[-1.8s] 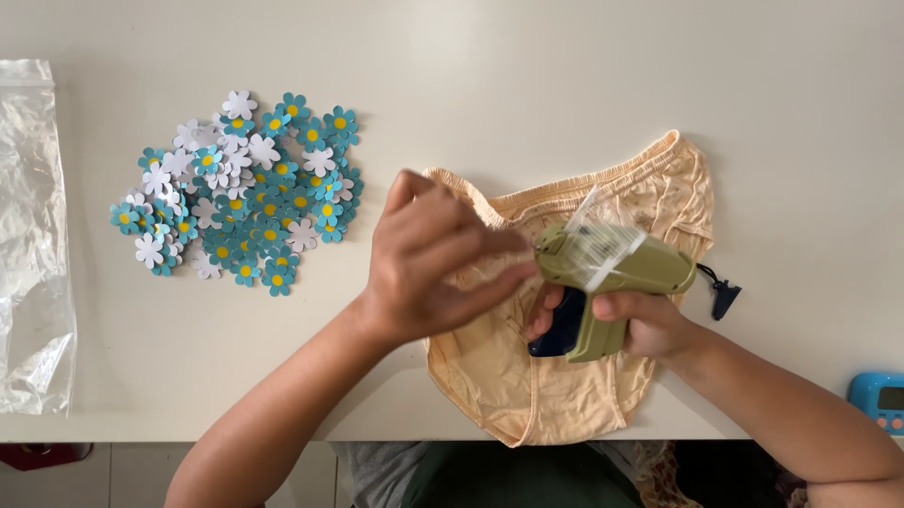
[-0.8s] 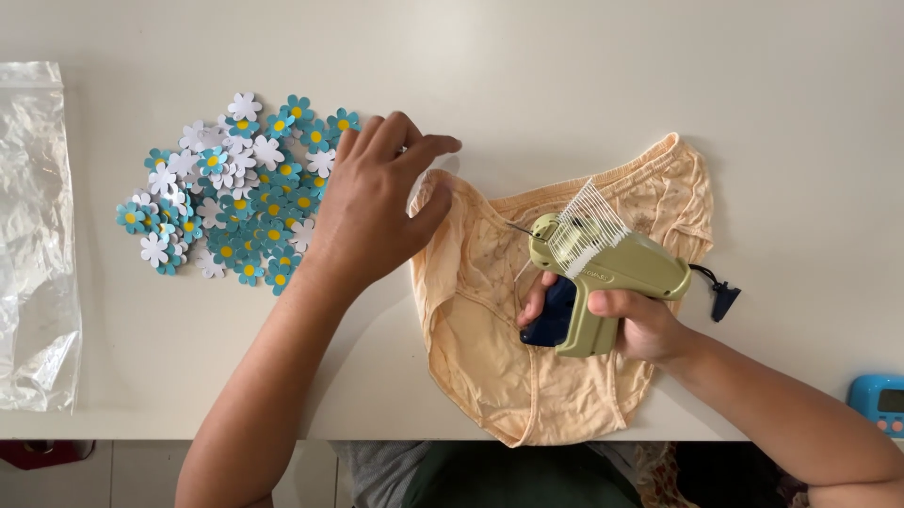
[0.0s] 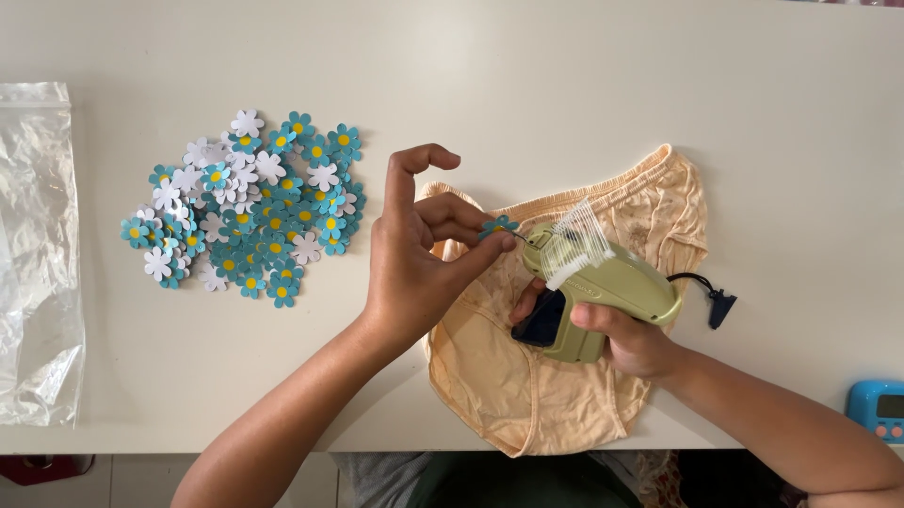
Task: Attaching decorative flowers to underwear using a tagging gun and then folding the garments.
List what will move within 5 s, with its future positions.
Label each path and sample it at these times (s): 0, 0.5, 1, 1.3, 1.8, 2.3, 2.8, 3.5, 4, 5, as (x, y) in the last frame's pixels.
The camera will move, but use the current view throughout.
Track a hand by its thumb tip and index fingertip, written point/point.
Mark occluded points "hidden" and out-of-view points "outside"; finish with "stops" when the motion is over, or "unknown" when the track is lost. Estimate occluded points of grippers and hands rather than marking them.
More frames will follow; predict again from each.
blue paper flower: (499, 226) (512, 231) (537, 261) (533, 253) (533, 247) (535, 247) (517, 251) (518, 254) hidden hidden
left hand: (515, 240)/(455, 175) (519, 242)/(507, 229) (545, 288)/(492, 237) (529, 277)/(474, 230) (542, 316)/(461, 224) (462, 205)/(457, 195) (479, 240)/(487, 231) (485, 228)/(493, 228) (493, 229)/(488, 212) (524, 245)/(527, 240)
right hand: (570, 308)/(526, 289) (574, 311)/(533, 287) (591, 309)/(545, 269) (600, 304)/(539, 287) (603, 303)/(539, 291) (608, 309)/(539, 295) (577, 317)/(530, 282) (579, 322)/(529, 289) (576, 312)/(527, 281) (567, 320)/(530, 272)

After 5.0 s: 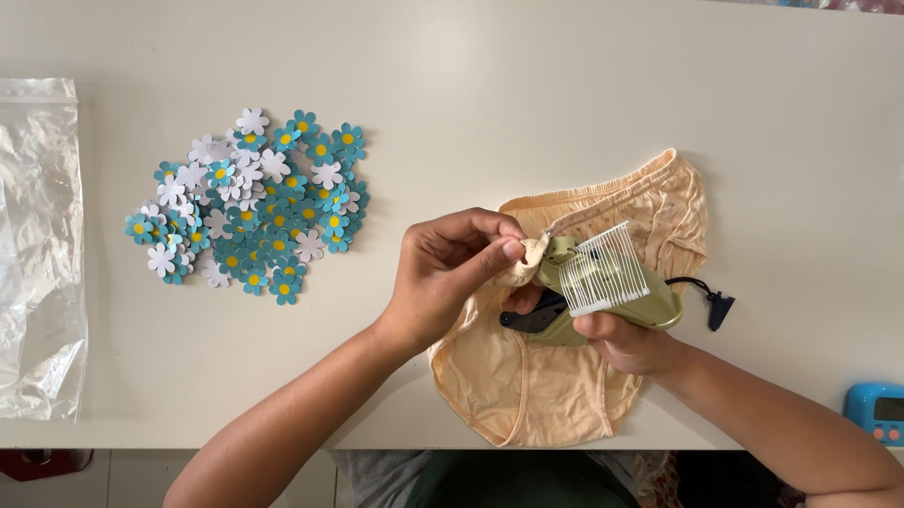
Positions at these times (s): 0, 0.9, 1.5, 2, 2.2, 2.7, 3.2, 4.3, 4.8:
olive green tagging gun: (599, 294) (603, 291) (591, 267) (593, 263) (593, 262) (738, 187) (746, 154) (765, 161) (765, 161)
peach underwear: (551, 346) (547, 345) (539, 322) (544, 319) (543, 315) (549, 295) (547, 297) (548, 297) (550, 307)
blue paper flower: hidden hidden (520, 213) (506, 211) (482, 189) (482, 188) (461, 219) (472, 243) (463, 248)
left hand: (532, 247)/(534, 243) (542, 266)/(537, 250) (509, 222)/(504, 204) (495, 203)/(495, 197) (467, 181)/(469, 182) (469, 179)/(473, 176) (456, 203)/(442, 223) (477, 222)/(468, 233) (456, 211)/(425, 230)
right hand: (572, 323)/(536, 274) (588, 308)/(557, 300) (571, 303)/(531, 275) (579, 287)/(533, 274) (577, 285)/(534, 279) (714, 238)/(677, 180) (748, 202)/(778, 138) (703, 191)/(704, 179) (658, 234)/(665, 213)

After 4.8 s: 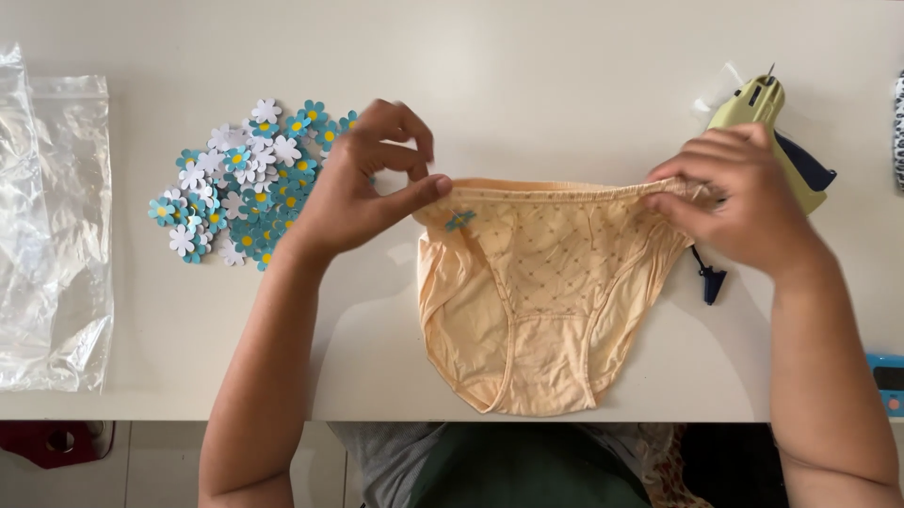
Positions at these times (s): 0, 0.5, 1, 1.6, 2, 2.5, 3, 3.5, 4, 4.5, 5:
peach underwear: (544, 279) (544, 266) (527, 274) (528, 290) (541, 334) (532, 307) (528, 307) (596, 297) (575, 277) (584, 292) (575, 293)
blue paper flower: (459, 220) (452, 181) (429, 202) (434, 224) (444, 283) (437, 279) (436, 283) hidden hidden hidden hidden
left hand: (451, 181)/(423, 201) (474, 304)/(483, 292) (382, 327)/(405, 314) (372, 330)/(387, 337) (377, 381)/(386, 373) (369, 351)/(320, 305) (375, 352)/(328, 311) (608, 394)/(614, 373) (617, 414)/(593, 322) (557, 300)/(568, 254) (536, 243)/(527, 221)
right hand: (646, 209)/(652, 189) (605, 302)/(602, 292) (570, 417)/(551, 401) (594, 424)/(590, 423) (615, 462)/(609, 458) (574, 367)/(566, 349) (529, 448)/(514, 374) (584, 351)/(629, 282) (653, 292)/(655, 263) (634, 292)/(643, 261) (647, 286)/(656, 260)

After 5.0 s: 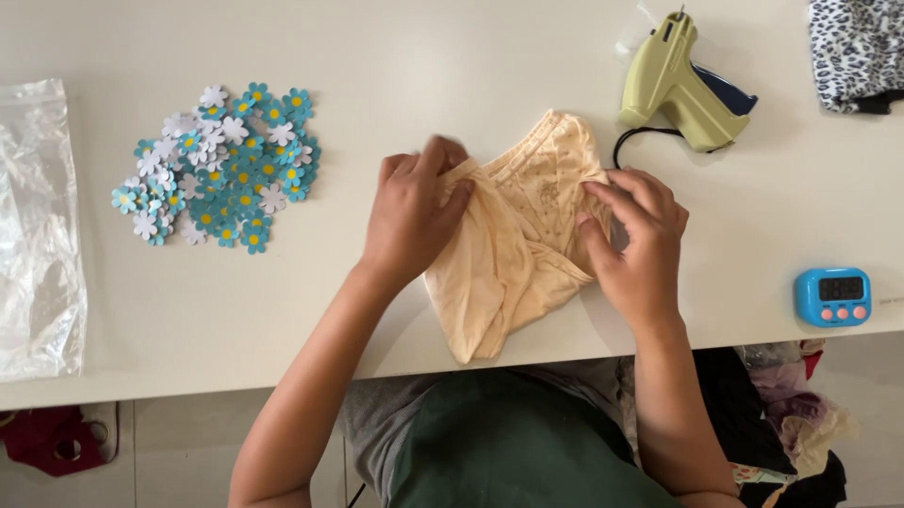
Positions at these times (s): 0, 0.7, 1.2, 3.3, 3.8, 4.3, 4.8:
peach underwear: (516, 233) (456, 251) (459, 266) hidden hidden hidden hidden
black underwear: (729, 409) (729, 409) (729, 409) (729, 409) (729, 409) (696, 385) (722, 405)
left hand: (471, 187)/(458, 166) (387, 258)/(353, 221) (350, 257)/(315, 224) (360, 256)/(333, 222) (364, 264)/(346, 234) (372, 261)/(379, 245) (498, 328)/(487, 293)
right hand: (581, 218)/(586, 191) (465, 322)/(443, 308) (498, 311)/(471, 268) unknown

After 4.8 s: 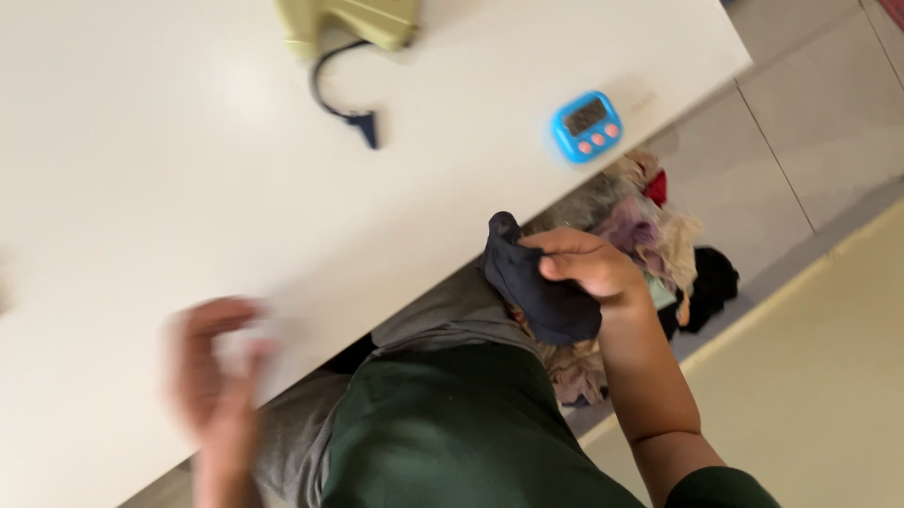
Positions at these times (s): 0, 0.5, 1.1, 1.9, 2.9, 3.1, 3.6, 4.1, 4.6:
black underwear: (537, 285) (244, 297) (165, 300) (62, 294) (66, 314) (56, 311) outside (104, 242) (117, 271)
left hand: (270, 341)/(236, 314) (145, 372)/(82, 300) (170, 446)/(137, 414) outside outside outside outside (102, 373)/(19, 381) (43, 428)/(11, 394)
right hand: (542, 264)/(505, 254) (238, 168)/(203, 163) (282, 381)/(270, 357) (194, 148)/(150, 100) (293, 146)/(291, 141) (274, 106)/(284, 110) (267, 116)/(296, 121) (238, 225)/(241, 226) (311, 234)/(299, 229)

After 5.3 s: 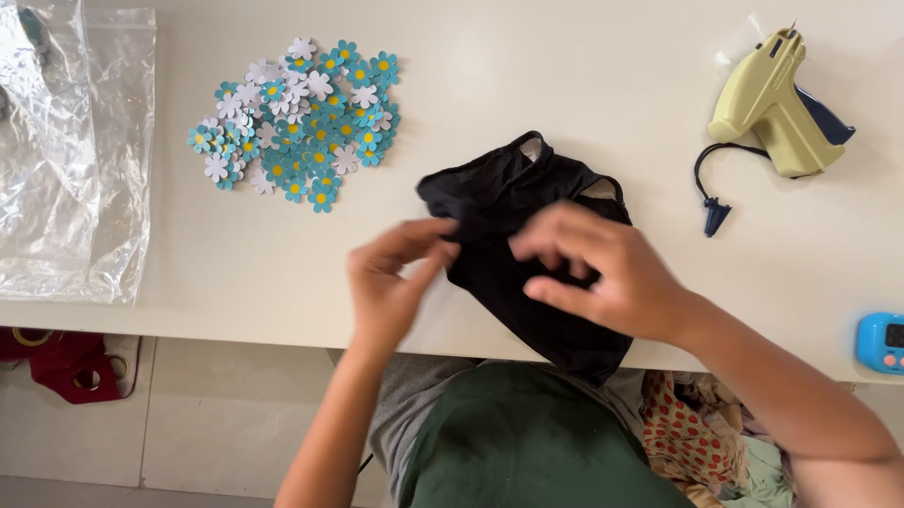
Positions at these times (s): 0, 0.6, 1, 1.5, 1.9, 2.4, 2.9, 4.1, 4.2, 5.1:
olive green tagging gun: (774, 106) (774, 106) (774, 106) (762, 97) (781, 65) (615, 80) (608, 82) (591, 118) (591, 115) (589, 106)
black underwear: (525, 254) (543, 260) (544, 260) (512, 220) (492, 188) stops
left hand: (451, 245)/(446, 226) (469, 263)/(413, 216) (455, 247)/(381, 180) (502, 182)/(531, 144) (344, 79)/(363, 63) (312, 110)/(319, 109) (500, 89)/(491, 78) stops
right hand: (522, 288)/(519, 262) (491, 254)/(489, 248) (528, 217)/(525, 211) (756, 143)/(817, 67) (791, 110)/(765, 70) (640, 125)/(579, 98) (580, 145)/(556, 127) (581, 171)/(576, 141) (580, 169)/(575, 146) (580, 161)/(572, 145)

